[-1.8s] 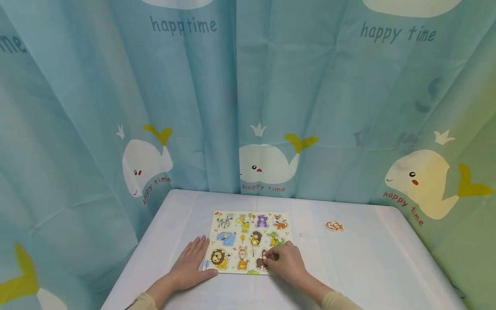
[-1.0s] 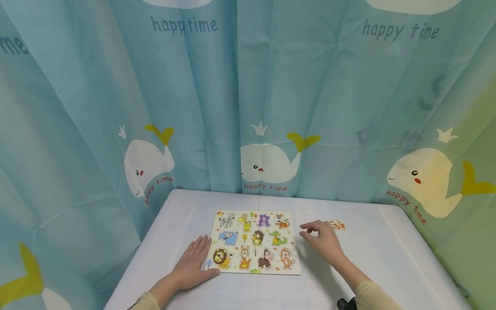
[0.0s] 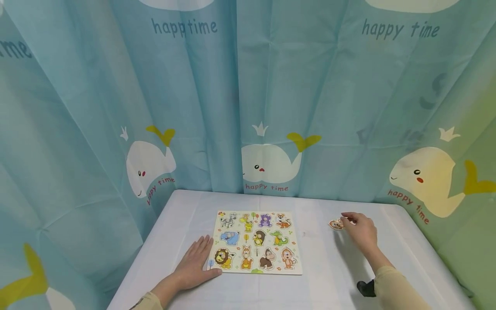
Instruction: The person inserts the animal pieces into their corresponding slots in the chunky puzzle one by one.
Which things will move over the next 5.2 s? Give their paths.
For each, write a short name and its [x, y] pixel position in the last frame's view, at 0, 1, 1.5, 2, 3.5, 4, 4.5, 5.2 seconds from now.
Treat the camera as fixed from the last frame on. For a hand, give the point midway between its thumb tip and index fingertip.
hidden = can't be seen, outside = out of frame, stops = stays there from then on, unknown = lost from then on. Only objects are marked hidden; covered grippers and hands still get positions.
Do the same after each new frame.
orange monkey puzzle piece: [338, 225] [337, 225] [336, 224] [336, 225] [338, 227] [337, 227] [336, 227] [326, 224]
right hand: [343, 217] [342, 225] [341, 225] [342, 226] [341, 228] [341, 229] [340, 228] [328, 224]

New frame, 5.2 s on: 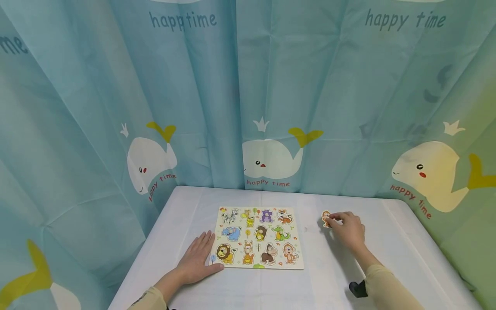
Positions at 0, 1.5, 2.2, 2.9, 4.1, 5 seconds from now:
orange monkey puzzle piece: [327, 220] [299, 232] [294, 239] [291, 246] [290, 252] [289, 253]
right hand: [330, 220] [301, 233] [296, 240] [292, 248] [291, 254] [289, 256]

